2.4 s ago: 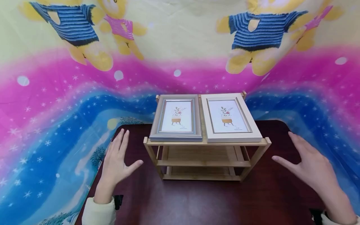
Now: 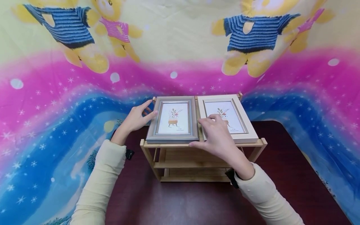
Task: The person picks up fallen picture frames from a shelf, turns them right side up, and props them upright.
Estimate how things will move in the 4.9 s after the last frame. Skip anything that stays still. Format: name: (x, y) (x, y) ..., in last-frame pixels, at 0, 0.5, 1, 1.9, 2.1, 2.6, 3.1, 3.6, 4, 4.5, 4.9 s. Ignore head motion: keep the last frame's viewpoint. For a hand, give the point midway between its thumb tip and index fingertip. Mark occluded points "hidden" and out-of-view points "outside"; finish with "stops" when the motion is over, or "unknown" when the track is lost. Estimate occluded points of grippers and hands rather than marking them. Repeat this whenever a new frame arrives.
gray picture frame: (174, 119) (174, 119) (174, 119) (173, 114) (172, 114) (171, 111) (171, 110) (171, 109) (173, 106) (173, 103) (174, 100)
left hand: (156, 106) (158, 109) (159, 109) (154, 104) (153, 104) (152, 102) (150, 102) (149, 101) (149, 102) (149, 100) (149, 99)
right hand: (194, 134) (193, 135) (194, 133) (194, 128) (194, 127) (196, 121) (197, 111) (196, 111) (199, 109) (201, 105) (201, 103)

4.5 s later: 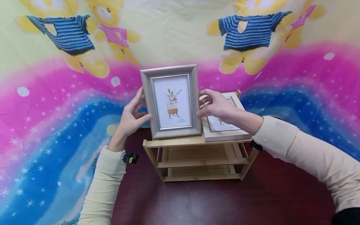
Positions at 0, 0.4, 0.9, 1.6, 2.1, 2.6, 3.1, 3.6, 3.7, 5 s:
left hand: (149, 101) (148, 100) (148, 100) (146, 104) (148, 107) (152, 110) (156, 113) (159, 112) (159, 112) (171, 115)
right hand: (199, 104) (199, 102) (199, 75) (194, 70) (193, 67) (180, 72) (175, 73) (170, 76) (170, 76) (168, 79)

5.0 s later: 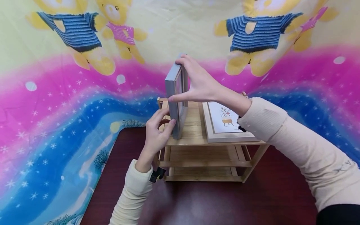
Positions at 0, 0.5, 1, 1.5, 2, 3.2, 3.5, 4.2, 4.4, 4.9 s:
left hand: (176, 115) (183, 115) (177, 112) (165, 113) (162, 115) (177, 114) (178, 112) (178, 112) (177, 113) (168, 112)
right hand: (174, 79) (176, 79) (175, 79) (172, 80) (163, 84) (165, 84) (165, 77) (165, 68) (167, 66) (180, 66)

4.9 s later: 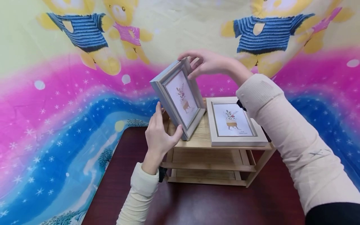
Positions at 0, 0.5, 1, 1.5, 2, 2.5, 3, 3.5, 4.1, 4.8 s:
gray picture frame: (181, 99) (181, 99) (179, 99) (177, 101) (175, 103) stops
left hand: (171, 113) (171, 114) (163, 113) (156, 110) (151, 108) (148, 108) (147, 108) (164, 118) (212, 132) (224, 132)
right hand: (185, 68) (188, 61) (191, 63) (194, 66) (198, 71) (197, 75) (208, 76) (235, 89) (256, 91) (250, 101)

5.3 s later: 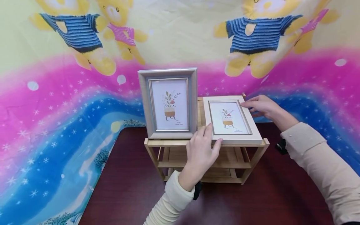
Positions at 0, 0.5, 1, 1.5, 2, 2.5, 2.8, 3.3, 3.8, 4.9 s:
cream picture frame: (229, 119) (231, 116) (234, 110) (236, 105) (237, 103) (239, 104) (240, 105) (239, 104) (238, 103) (235, 100)
left hand: (219, 131) (220, 131) (219, 129) (219, 128) (216, 126) (213, 116) (212, 113) (214, 114) (219, 117) (225, 121)
right hand: (244, 103) (246, 99) (254, 88) (262, 83) (266, 80) (270, 81) (272, 82) (268, 78) (262, 74) (251, 69)

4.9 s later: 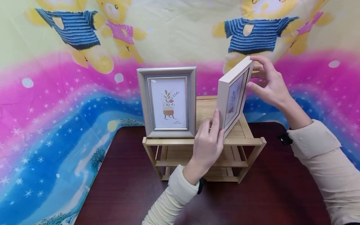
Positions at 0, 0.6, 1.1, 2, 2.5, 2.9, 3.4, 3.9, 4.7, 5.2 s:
cream picture frame: (235, 99) (233, 97) (233, 97) (240, 99) (245, 99) (247, 99) (244, 99) (237, 99) (234, 102) (234, 101)
left hand: (224, 120) (225, 120) (228, 120) (228, 121) (238, 111) (241, 108) (228, 104) (225, 107) (223, 111) (237, 123)
right hand: (249, 69) (244, 73) (238, 78) (243, 80) (250, 82) (252, 82) (249, 82) (239, 84) (230, 84) (229, 84)

